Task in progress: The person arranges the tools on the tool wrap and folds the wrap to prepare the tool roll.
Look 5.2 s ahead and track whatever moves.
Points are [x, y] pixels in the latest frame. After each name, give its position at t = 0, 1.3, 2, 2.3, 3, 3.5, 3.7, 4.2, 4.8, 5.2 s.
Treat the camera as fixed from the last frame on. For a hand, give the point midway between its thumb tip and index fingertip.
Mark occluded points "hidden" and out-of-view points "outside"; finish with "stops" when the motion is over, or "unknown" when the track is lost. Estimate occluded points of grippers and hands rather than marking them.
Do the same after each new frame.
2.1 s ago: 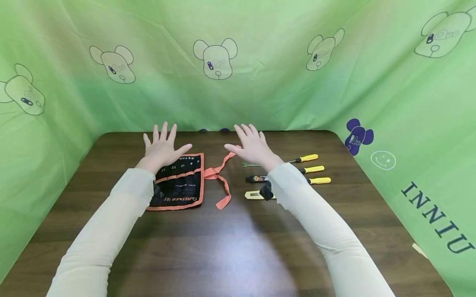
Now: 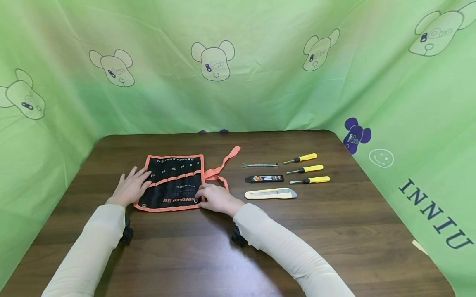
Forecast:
black tool wrap with orange trim: [173, 183] [174, 190] [182, 192] [184, 191] [190, 188] stops
right hand: [209, 202] [220, 196] [222, 193] [221, 188] [228, 183] [228, 184] [229, 185] [231, 178] [244, 168] [256, 168]

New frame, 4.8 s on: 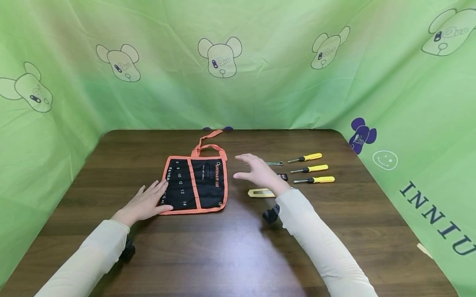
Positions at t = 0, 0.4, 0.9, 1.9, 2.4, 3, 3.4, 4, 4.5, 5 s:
pale yellow utility knife: [263, 193] [263, 193] [263, 193] [263, 193] [273, 195] [272, 196] [264, 188] [241, 190] [226, 198] [216, 199]
right hand: [247, 166] [259, 166] [281, 173] [298, 190] [299, 191] [299, 192] [290, 185] [266, 185] [250, 193] [238, 197]

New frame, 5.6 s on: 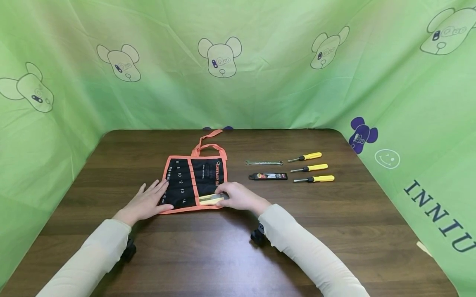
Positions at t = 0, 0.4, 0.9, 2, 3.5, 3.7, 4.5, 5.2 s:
right hand: [228, 201] [225, 202] [219, 203] [242, 169] [280, 171] [278, 173] stops

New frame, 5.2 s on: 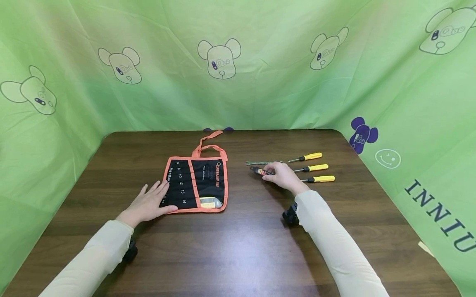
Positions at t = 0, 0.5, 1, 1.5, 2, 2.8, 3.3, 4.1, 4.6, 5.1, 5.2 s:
black blade case with printed label: [264, 172] [257, 170] [250, 176] [242, 177] [237, 178] [224, 183] [218, 186] [217, 188] [216, 190] [213, 189] [210, 190]
right hand: [275, 174] [267, 171] [259, 164] [255, 165] [255, 169] [246, 176] [239, 182] [239, 186] [238, 188] [232, 189] [230, 188]

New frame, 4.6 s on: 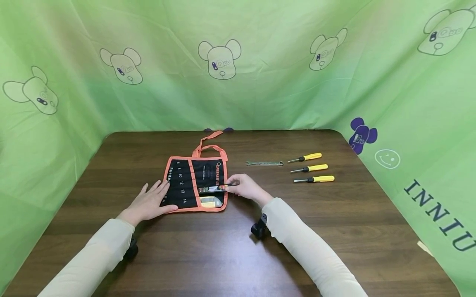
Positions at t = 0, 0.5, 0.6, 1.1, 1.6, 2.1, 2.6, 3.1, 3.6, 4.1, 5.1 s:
black blade case with printed label: [216, 189] [212, 189] [210, 189] [205, 190] [202, 190] stops
right hand: [238, 188] [232, 188] [230, 188] [222, 188] [217, 190] [217, 189] [217, 187] [235, 170] [262, 156] [277, 158] [278, 168]

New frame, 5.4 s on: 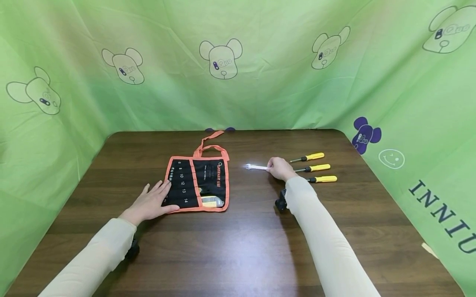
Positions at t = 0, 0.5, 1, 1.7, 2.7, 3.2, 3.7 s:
silver wrench: [262, 167] [260, 169] [242, 164] [217, 177] [212, 181] stops
right hand: [281, 169] [278, 169] [260, 165] [238, 176] [231, 179] stops

